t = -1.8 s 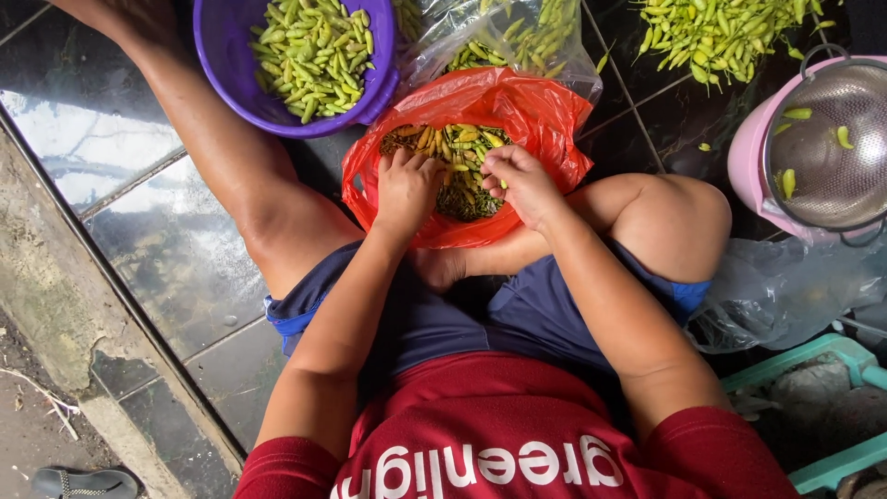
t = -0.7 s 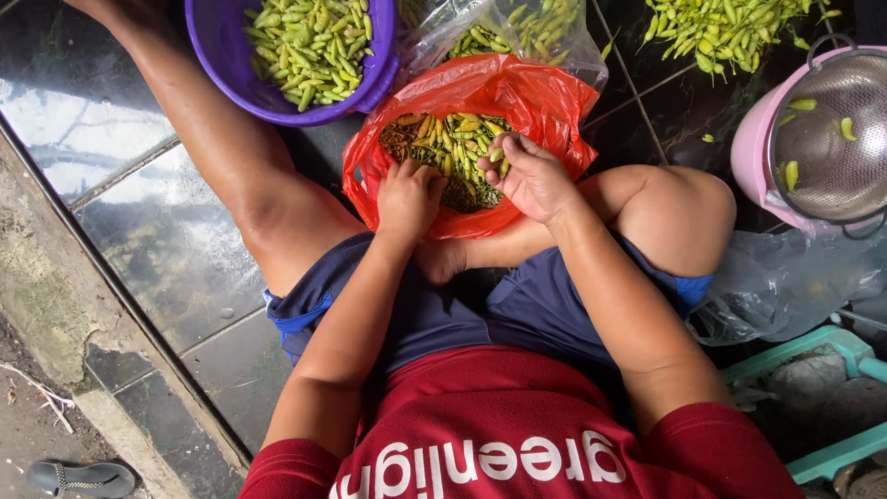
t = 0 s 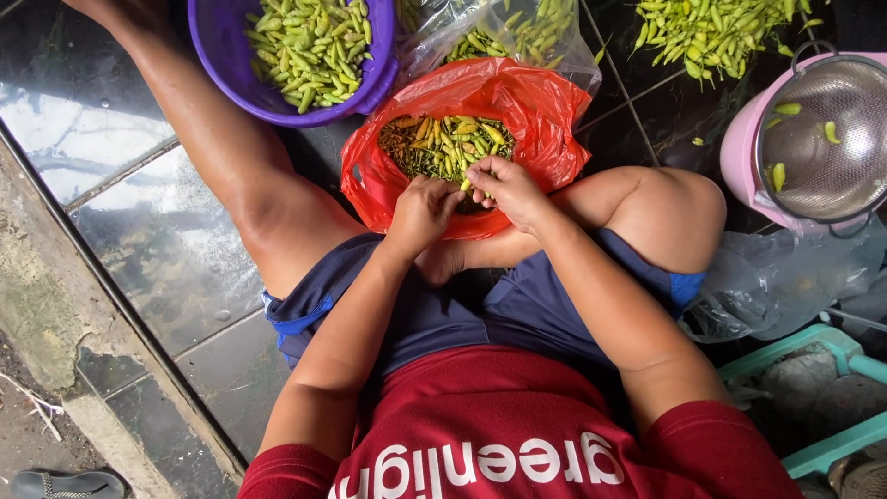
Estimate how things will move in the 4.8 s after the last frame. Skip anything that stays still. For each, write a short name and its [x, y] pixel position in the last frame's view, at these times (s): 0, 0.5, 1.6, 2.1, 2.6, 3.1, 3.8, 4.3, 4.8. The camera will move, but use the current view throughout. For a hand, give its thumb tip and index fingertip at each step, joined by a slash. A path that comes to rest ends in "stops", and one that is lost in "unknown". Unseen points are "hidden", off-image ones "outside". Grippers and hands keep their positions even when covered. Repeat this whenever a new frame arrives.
handful of green chili peppers: [475, 189] [477, 195] [509, 168] [483, 176] [489, 170] [490, 165] [484, 187] [496, 169] hidden
left hand: [462, 197]/[456, 198] [466, 201]/[453, 209] [486, 177]/[486, 175] [467, 165]/[458, 164] [472, 175]/[474, 174] [465, 170]/[468, 178] [469, 176]/[470, 179] [460, 191]/[461, 186] [464, 188]/[462, 181]
right hand: [470, 172]/[469, 172] [470, 176]/[471, 179] [505, 143]/[503, 141] [462, 180]/[464, 166] [474, 169]/[474, 163] [480, 162]/[478, 160] [482, 169]/[475, 166] [483, 172]/[480, 170] [483, 173]/[485, 169]

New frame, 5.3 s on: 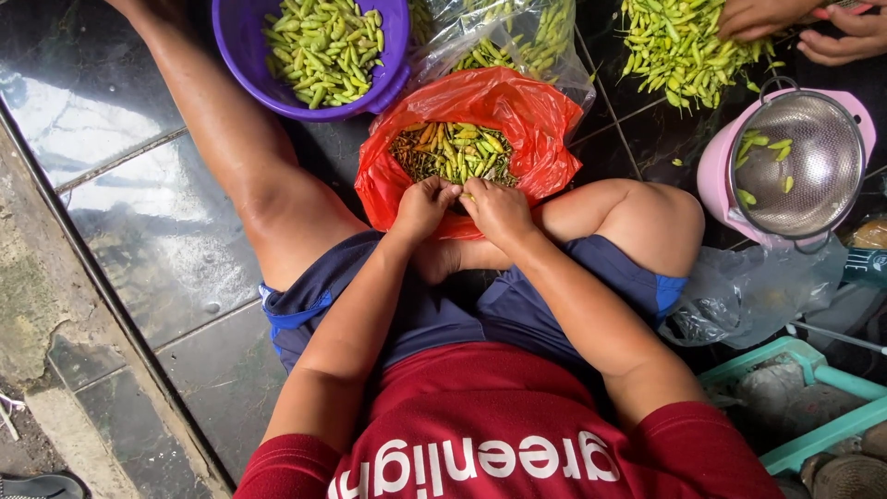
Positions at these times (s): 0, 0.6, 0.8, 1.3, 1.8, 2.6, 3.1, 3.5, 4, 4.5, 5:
handful of green chili peppers: hidden [494, 182] [492, 180] [489, 175] [475, 183] [506, 170] [504, 181] [483, 191] [481, 187] [474, 191] [508, 171]
left hand: [459, 191]/[454, 197] [470, 183]/[458, 174] [465, 175]/[453, 173] [459, 171]/[457, 172] [450, 170]/[448, 176] [467, 203]/[470, 198] [463, 199]/[463, 196] [461, 176]/[459, 174] [460, 171]/[459, 177] [455, 167]/[459, 184] [449, 180]/[453, 176]
right hand: [466, 201]/[471, 192] [485, 158]/[486, 163] [492, 161]/[489, 161] [469, 174]/[470, 165] [457, 190]/[455, 176] [502, 151]/[502, 144] [500, 166]/[500, 155] [473, 179]/[474, 172] [469, 174]/[466, 169] [464, 174]/[462, 171] [511, 147]/[507, 147]

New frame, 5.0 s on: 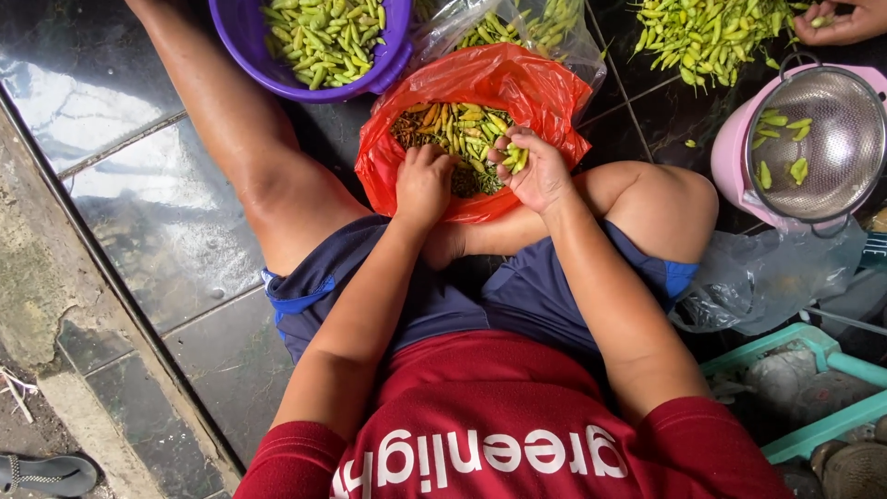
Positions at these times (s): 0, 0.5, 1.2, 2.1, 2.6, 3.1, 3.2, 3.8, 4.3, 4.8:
handful of green chili peppers: [514, 157] [504, 166] [492, 167] [521, 158] [515, 159] [486, 165] [486, 164] [521, 147] [511, 153] [493, 173]
left hand: [453, 166]/[457, 162] [462, 175]/[457, 166] [472, 169]/[469, 178] [485, 175]/[484, 174] [479, 161]/[471, 163] [459, 148]/[458, 165] [457, 147]/[458, 165] [453, 147]/[458, 139] [459, 145]/[447, 143] [472, 169]/[468, 165]
right hand: [517, 132]/[513, 131] [498, 145]/[497, 140] [486, 147]/[485, 148] [520, 133]/[515, 130] [504, 137]/[507, 132] [464, 167]/[466, 157] [465, 168]/[467, 158] [522, 130]/[516, 121] [497, 137]/[500, 128] [480, 147]/[479, 148]

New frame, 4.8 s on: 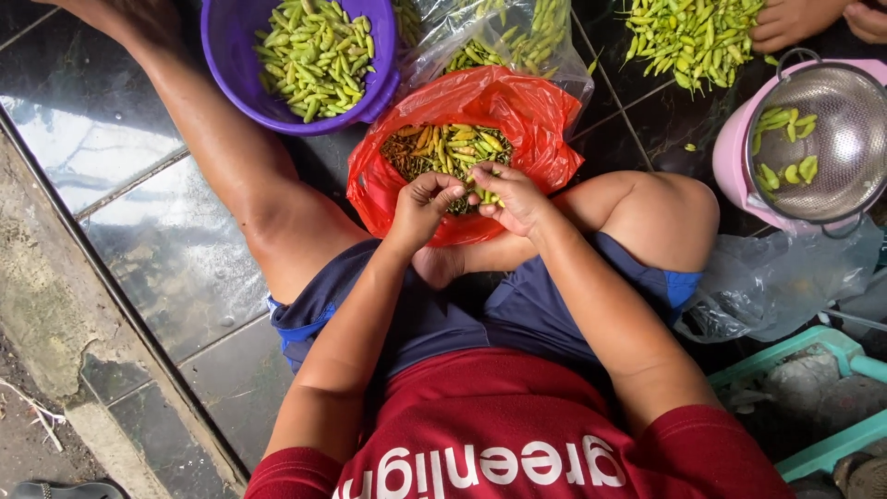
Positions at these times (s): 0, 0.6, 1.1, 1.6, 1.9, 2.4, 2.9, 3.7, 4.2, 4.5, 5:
handful of green chili peppers: [488, 194] [502, 183] [496, 185] [490, 187] [489, 188] [490, 193] [506, 180] [485, 190] [500, 184] [501, 184] [494, 185]
left hand: [466, 192]/[463, 188] [447, 183]/[437, 183] [453, 187]/[442, 185] [461, 189]/[452, 183] [462, 187]/[461, 187] [470, 195]/[469, 193] [433, 173]/[440, 170] [463, 193]/[459, 198] [443, 196]/[437, 192] [443, 189]/[431, 187] [450, 186]/[446, 182]
right hand: [473, 170]/[473, 171] [492, 160]/[493, 153] [481, 168]/[487, 160] [473, 172]/[476, 162] [479, 171]/[477, 166] [482, 169]/[475, 172] [507, 145]/[499, 155] [471, 175]/[471, 174] [495, 157]/[494, 159] [495, 163]/[493, 158] [476, 171]/[478, 163]

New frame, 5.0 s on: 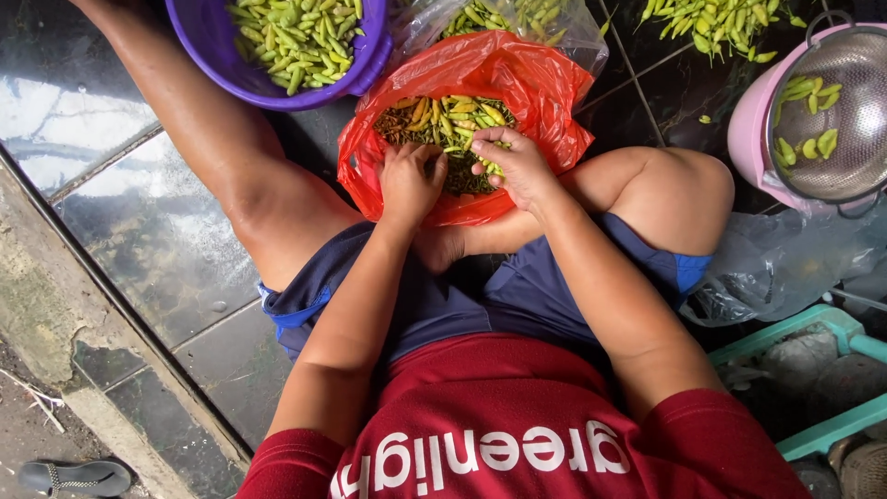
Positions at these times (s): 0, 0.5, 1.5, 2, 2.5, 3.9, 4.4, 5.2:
left hand: [445, 161]/[441, 156] [458, 169]/[455, 174] [451, 160]/[449, 159] [442, 141]/[441, 151] [449, 145]/[449, 158] [458, 155]/[461, 158] [437, 150]/[441, 156] [458, 161]/[463, 164]
right hand: [474, 145]/[475, 137] [463, 158]/[462, 153] [490, 135]/[491, 131] [467, 151]/[472, 145] [464, 157]/[465, 154] [476, 141]/[477, 141] [476, 140]/[477, 143] [473, 147]/[473, 148]

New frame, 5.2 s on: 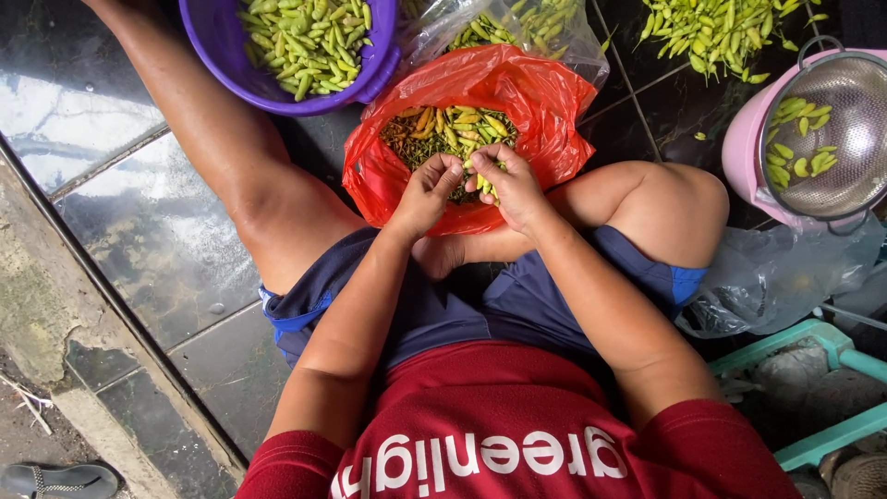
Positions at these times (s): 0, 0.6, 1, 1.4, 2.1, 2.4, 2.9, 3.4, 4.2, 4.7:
left hand: [459, 167]/[465, 170] [466, 176]/[461, 171] [459, 173]/[464, 171] [450, 174]/[442, 170] [432, 159]/[425, 155] [408, 125]/[403, 114] [435, 162]/[440, 156] [415, 133]/[418, 111] [445, 124]/[433, 131] [448, 147]/[440, 141]
right hand: [474, 154]/[474, 155] [473, 159]/[475, 159] [473, 154]/[472, 155] [477, 148]/[477, 154] [399, 79]/[397, 81] [471, 120]/[486, 76] [464, 155]/[456, 142] [479, 114]/[479, 105] [514, 107]/[519, 102] [469, 132]/[469, 107]

